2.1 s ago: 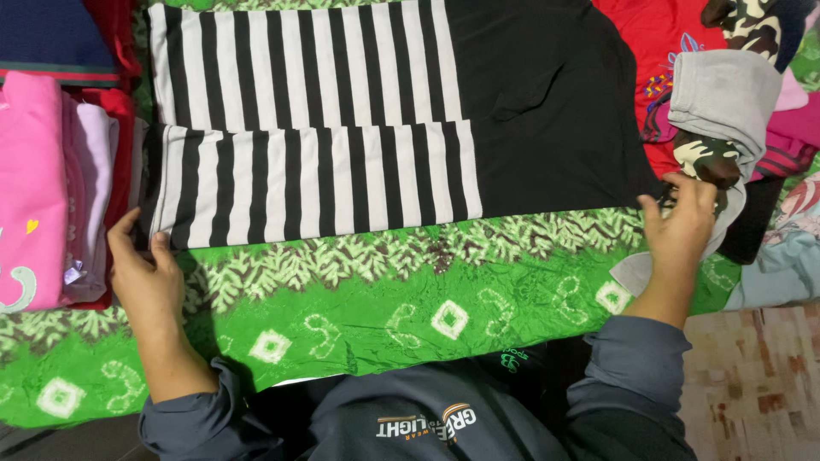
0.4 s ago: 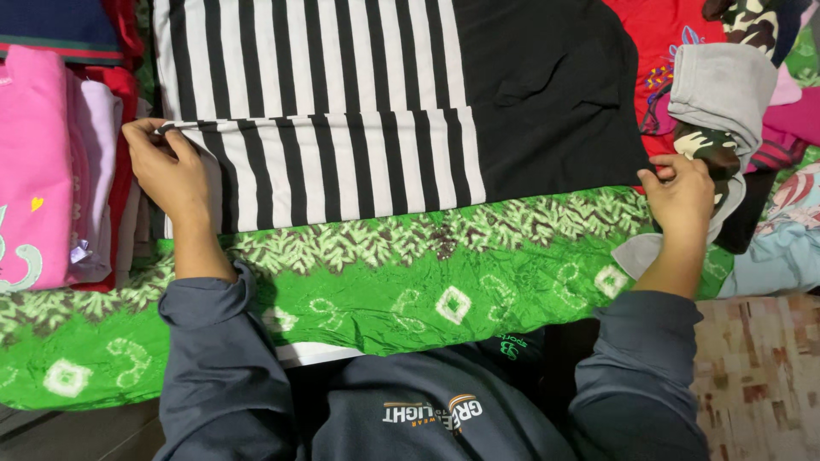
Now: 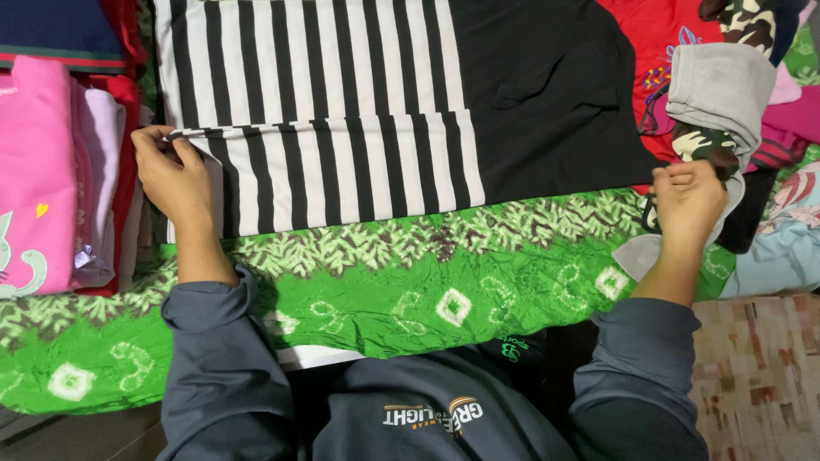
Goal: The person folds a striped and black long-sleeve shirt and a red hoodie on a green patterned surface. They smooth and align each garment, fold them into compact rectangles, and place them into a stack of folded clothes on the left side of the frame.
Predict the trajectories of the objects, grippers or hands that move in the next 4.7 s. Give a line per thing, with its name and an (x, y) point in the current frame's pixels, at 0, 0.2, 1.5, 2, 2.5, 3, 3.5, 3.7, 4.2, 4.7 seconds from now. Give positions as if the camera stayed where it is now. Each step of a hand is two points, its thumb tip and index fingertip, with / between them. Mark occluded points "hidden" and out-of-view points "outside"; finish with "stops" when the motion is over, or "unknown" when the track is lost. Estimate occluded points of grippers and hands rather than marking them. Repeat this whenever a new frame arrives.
black and white striped long-sleeve shirt: (397, 108) (394, 110) (387, 116) (386, 116) (385, 116) (381, 115) (377, 122) (376, 124) (379, 122) (399, 121)
left hand: (177, 133)/(168, 130) (188, 139)/(170, 126) (160, 223)/(147, 221) (178, 226)/(165, 209) (167, 220)/(148, 219) (153, 218)/(131, 203) (172, 234)/(174, 216) (152, 232)/(145, 214) (178, 229)/(154, 198) (159, 131)/(157, 123)
right hand: (657, 174)/(666, 178) (659, 171)/(671, 172) (433, 160)/(438, 124) (435, 159)/(440, 123) (435, 158)/(441, 122) (436, 158)/(441, 122) (403, 223)/(403, 199) (393, 222)/(394, 217) (398, 220)/(399, 215) (402, 222)/(406, 220)

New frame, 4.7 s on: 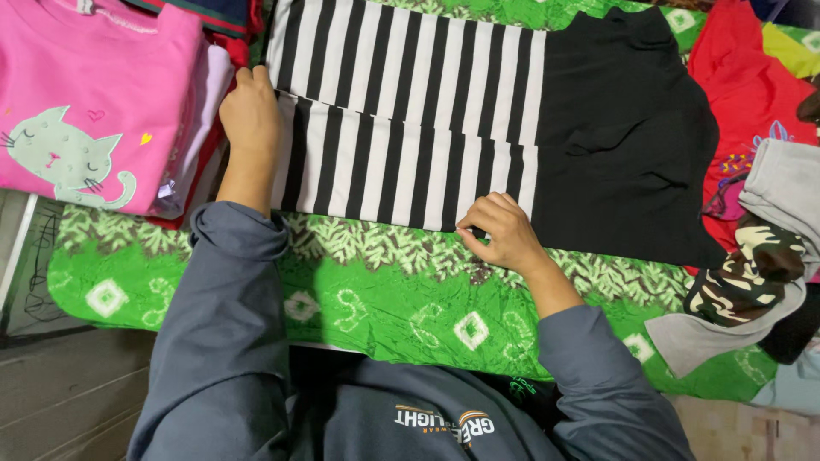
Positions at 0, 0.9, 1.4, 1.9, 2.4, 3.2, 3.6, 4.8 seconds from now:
black and white striped long-sleeve shirt: (484, 133) (475, 122) (481, 120) (479, 123) (480, 125) (471, 121) stops
left hand: (258, 85)/(259, 77) (505, 185)/(498, 133) (518, 205)/(499, 135) (519, 202)/(500, 134) (517, 203)/(497, 136) stops
right hand: (460, 229)/(466, 229) (506, 188)/(506, 181) (609, 216)/(631, 180) (703, 252)/(737, 250) (723, 258)/(747, 247) (683, 124)/(716, 102) (695, 184)/(698, 174) (607, 187)/(661, 158)

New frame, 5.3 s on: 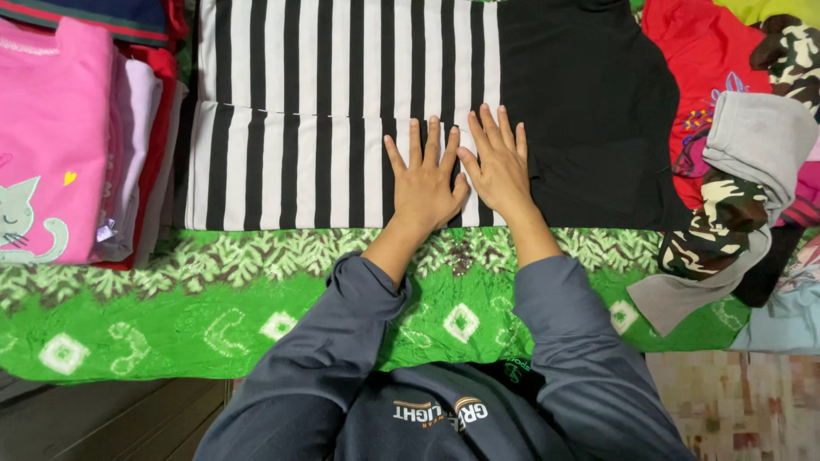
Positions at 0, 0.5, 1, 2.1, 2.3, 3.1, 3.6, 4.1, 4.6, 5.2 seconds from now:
black and white striped long-sleeve shirt: (433, 113) (444, 122) (452, 117) (443, 127) (446, 129) (444, 132) (439, 149) (433, 149) (436, 148) (440, 151)
left hand: (465, 177)/(456, 129) (280, 124)/(234, 75) (235, 15)/outside (233, 145)/(228, 128) (236, 139)/(237, 117) (238, 136)/(239, 120) (219, 127)/(217, 116) (218, 126)/(213, 118) (211, 125)/(206, 113) (215, 122)/(207, 114)

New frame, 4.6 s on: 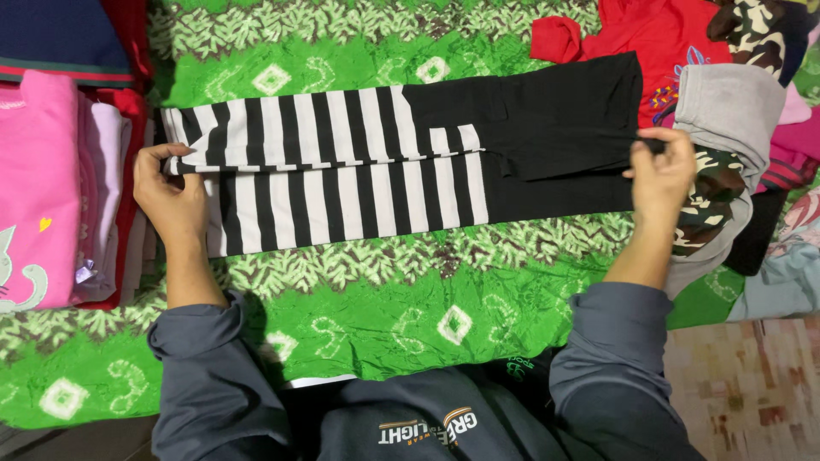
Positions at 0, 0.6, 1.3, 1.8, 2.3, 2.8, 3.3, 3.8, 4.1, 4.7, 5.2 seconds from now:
left hand: (187, 164)/(181, 153) (191, 161)/(181, 154) (188, 161)/(182, 152) (188, 163)/(183, 153) (191, 162)/(185, 153) (166, 187)/(169, 173) (162, 176)/(166, 155) (253, 141)/(215, 105) (228, 133)/(173, 101) (476, 195)/(472, 147) (471, 195)/(490, 156)
right hand: (636, 145)/(644, 136) (665, 114)/(672, 103) (664, 79)/(680, 63) (650, 64)/(658, 55) (644, 71)/(671, 43) (483, 168)/(486, 139) (484, 171)/(475, 157) (478, 174)/(475, 162) (478, 174)/(477, 161) (480, 175)/(478, 159) (598, 180)/(604, 158)

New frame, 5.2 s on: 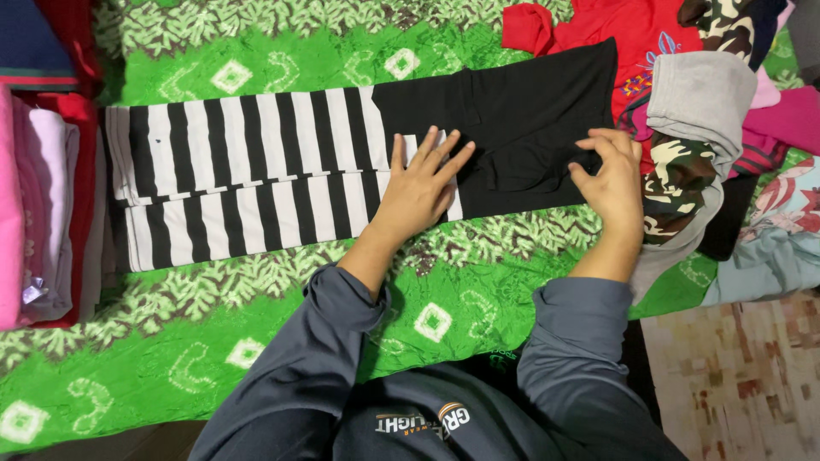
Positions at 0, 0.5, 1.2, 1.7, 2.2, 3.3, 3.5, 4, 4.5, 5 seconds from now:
left hand: (451, 187)/(469, 146) (455, 194)/(472, 158) (454, 196)/(472, 160) (455, 196)/(468, 165) (454, 191)/(468, 162) (456, 195)/(469, 160) (455, 195)/(464, 154) (432, 166)/(418, 112) (216, 137)/(189, 104) (165, 169)/(146, 165)
right hand: (579, 167)/(584, 144) (619, 189)/(612, 183) (582, 101)/(597, 82) (628, 52)/(634, 43) (623, 48)/(631, 37) (532, 137)/(570, 100) (493, 140)/(517, 113) (431, 146)/(442, 114) (411, 158)/(427, 122) (412, 152)/(421, 123)

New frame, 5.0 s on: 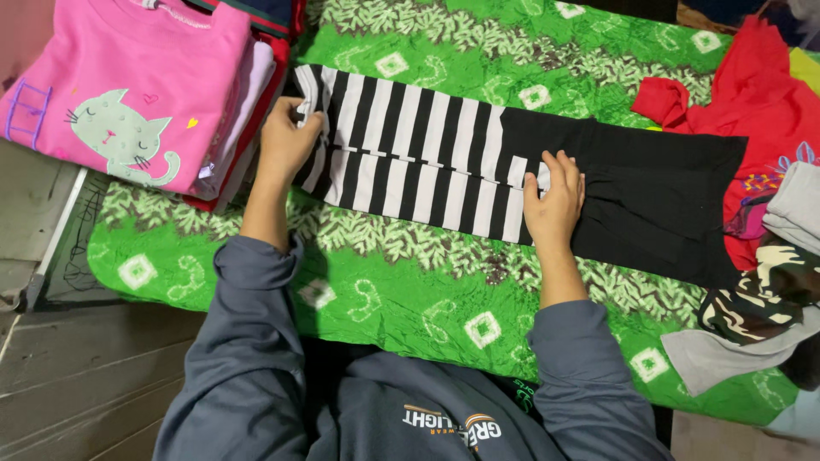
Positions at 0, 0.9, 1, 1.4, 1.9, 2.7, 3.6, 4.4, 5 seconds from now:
black and white striped long-sleeve shirt: (502, 174) (574, 189) (572, 189) (560, 184) (487, 169) (488, 171) (493, 171) stops
left hand: (318, 115)/(303, 106) (439, 159)/(434, 121) (450, 163)/(446, 119) (435, 146)/(439, 101) (356, 136)/(356, 96) (374, 85)/(374, 72) (480, 147)/(477, 99) (434, 152)/(422, 99) (489, 170)/(475, 118)
right hand: (530, 174)/(548, 151) (553, 181)/(579, 153) (553, 179)/(583, 149) (568, 173)/(593, 148) (580, 170)/(593, 151) (573, 173)/(580, 158) (565, 173)/(572, 159) (559, 172)/(564, 156) (558, 175)/(562, 158)

